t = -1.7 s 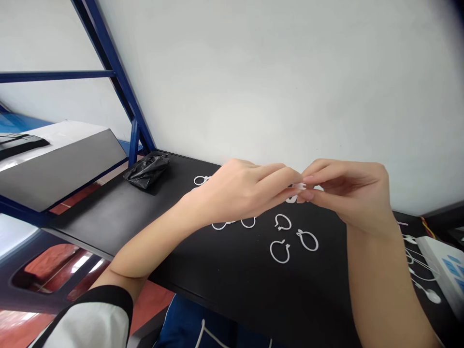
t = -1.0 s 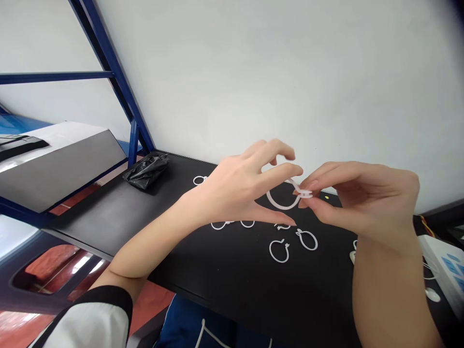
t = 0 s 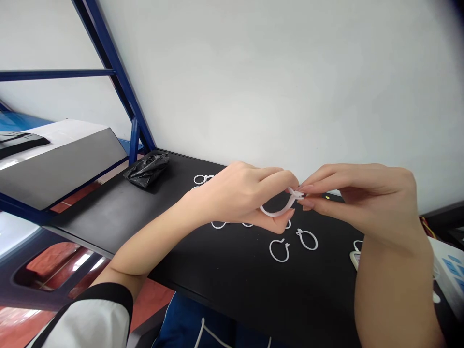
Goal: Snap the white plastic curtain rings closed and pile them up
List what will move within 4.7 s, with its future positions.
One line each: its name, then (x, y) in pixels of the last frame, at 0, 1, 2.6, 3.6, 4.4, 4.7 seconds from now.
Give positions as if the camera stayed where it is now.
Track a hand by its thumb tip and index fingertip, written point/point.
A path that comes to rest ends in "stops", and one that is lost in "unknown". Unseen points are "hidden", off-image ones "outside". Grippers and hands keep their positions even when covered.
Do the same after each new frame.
white plastic curtain ring: (278, 201) (277, 204) (270, 195) (232, 192) hidden hidden
white plastic curtain ring: (286, 224) (286, 224) (286, 224) (279, 227) (279, 181) (282, 182)
left hand: (286, 205)/(285, 196) (289, 208)/(283, 201) (282, 204)/(279, 195) (224, 205)/(233, 191) (267, 196)/(269, 176) (283, 199)/(280, 174)
right hand: (301, 203)/(306, 194) (302, 207)/(308, 206) (293, 195)/(295, 197) (275, 220)/(276, 215) (280, 175)/(278, 177) (283, 174)/(285, 175)

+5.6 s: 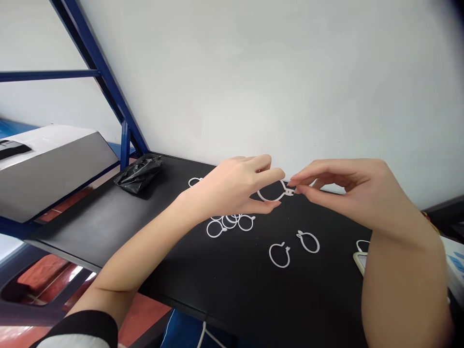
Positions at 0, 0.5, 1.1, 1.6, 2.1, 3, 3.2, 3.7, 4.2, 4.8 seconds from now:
white plastic curtain ring: (271, 189) (269, 187) (270, 184) (275, 188) (271, 194) (271, 194) (271, 195) (270, 195) (271, 202) (268, 200)
left hand: (277, 200)/(274, 182) (275, 196)/(273, 181) (275, 186)/(280, 176) (294, 201)/(285, 176) (297, 216)/(277, 181) (289, 199)/(278, 187) (286, 197)/(277, 188) (283, 193)/(275, 189) (285, 197)/(278, 194) (282, 195)/(274, 191)
right hand: (300, 187)/(292, 183) (293, 196)/(294, 194) (292, 190)/(301, 197) (299, 189)/(306, 197) (297, 201)/(309, 207) (298, 201)/(309, 203) (297, 200)/(308, 202) (296, 200)/(306, 202) (303, 195)/(307, 202) (303, 193)/(304, 202)

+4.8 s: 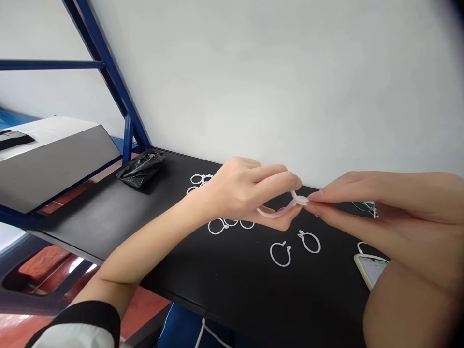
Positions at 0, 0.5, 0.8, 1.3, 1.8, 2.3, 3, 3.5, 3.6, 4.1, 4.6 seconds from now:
left hand: (293, 199)/(285, 194) (295, 199)/(285, 196) (294, 197)/(286, 195) (292, 196)/(285, 196) (292, 197)/(285, 197) (292, 197)/(285, 196) (302, 210)/(285, 193) (313, 241)/(286, 193) (312, 230)/(287, 193) (295, 206)/(282, 196) (301, 208)/(274, 195)
right hand: (316, 197)/(318, 207) (317, 207)/(320, 210) (317, 205)/(320, 211) (314, 199)/(323, 216) (319, 202)/(326, 217) (318, 199)/(323, 213) (313, 200)/(316, 207) (311, 201)/(319, 213) (311, 199)/(318, 211) (309, 198)/(316, 209) (304, 199)/(305, 208)

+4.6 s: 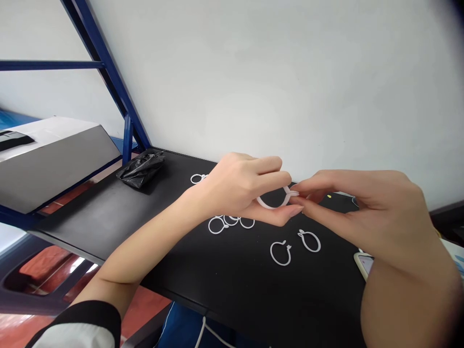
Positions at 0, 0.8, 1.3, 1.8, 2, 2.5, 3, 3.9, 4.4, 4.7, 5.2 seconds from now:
white plastic curtain ring: (273, 196) (272, 186) (269, 188) (237, 195) (235, 197) (235, 197) hidden hidden hidden hidden hidden
white plastic curtain ring: (281, 253) (281, 253) (281, 253) (281, 253) (277, 253) (275, 224) (290, 198) (282, 193) (289, 192) (276, 191) (276, 191)
left hand: (298, 204)/(272, 192) (290, 199)/(277, 179) (285, 198)/(267, 184) (243, 203)/(239, 194) (230, 205)/(234, 196) (233, 202)/(235, 191) (284, 213)/(272, 187) (275, 187)/(262, 189) (288, 197)/(265, 190) (272, 198)/(257, 192) (272, 198)/(260, 189)
right hand: (301, 195)/(302, 204) (298, 192)/(301, 199) (290, 192)/(296, 200) (277, 245)/(275, 231) (270, 250)/(271, 241) (276, 221)/(275, 221) (284, 186)/(287, 191) (290, 204)/(286, 193) (301, 202)/(295, 187) (294, 199)/(288, 183) (284, 201)/(284, 191)

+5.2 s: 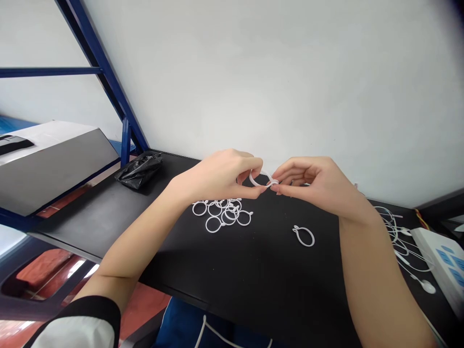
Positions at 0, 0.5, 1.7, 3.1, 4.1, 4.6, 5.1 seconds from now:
white plastic curtain ring: (261, 179) (263, 183) (265, 197) stops
left hand: (262, 190)/(252, 182) (280, 202)/(269, 184) (280, 194)/(272, 192) (286, 197)/(273, 194) (287, 198)/(273, 193) (291, 202)/(273, 194) (297, 213)/(275, 195)
right hand: (272, 191)/(273, 183) (277, 189)/(281, 188) (294, 202)/(302, 196) (296, 203)/(306, 206) (295, 204)/(305, 206) stops

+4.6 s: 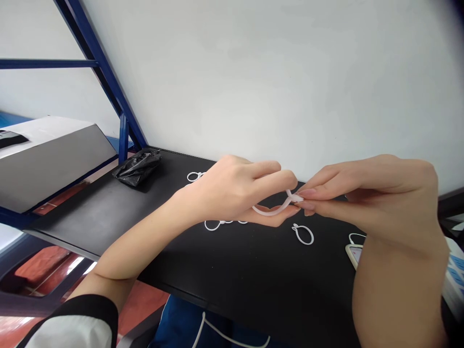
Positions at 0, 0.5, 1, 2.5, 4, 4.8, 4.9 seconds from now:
white plastic curtain ring: (271, 201) (271, 202) (272, 203) (228, 190) hidden hidden hidden
white plastic curtain ring: (304, 234) (304, 234) (304, 234) (304, 234) (288, 197) (291, 196) (291, 195)
left hand: (295, 203)/(276, 194) (301, 214)/(278, 195) (306, 233)/(276, 195) (233, 197)/(234, 186) (298, 228)/(283, 185) (304, 222)/(279, 185) (305, 218)/(293, 177)
right hand: (300, 206)/(311, 208) (299, 206)/(308, 207) (298, 205)/(307, 204) (294, 207)/(295, 208) (288, 186)/(297, 191) stops

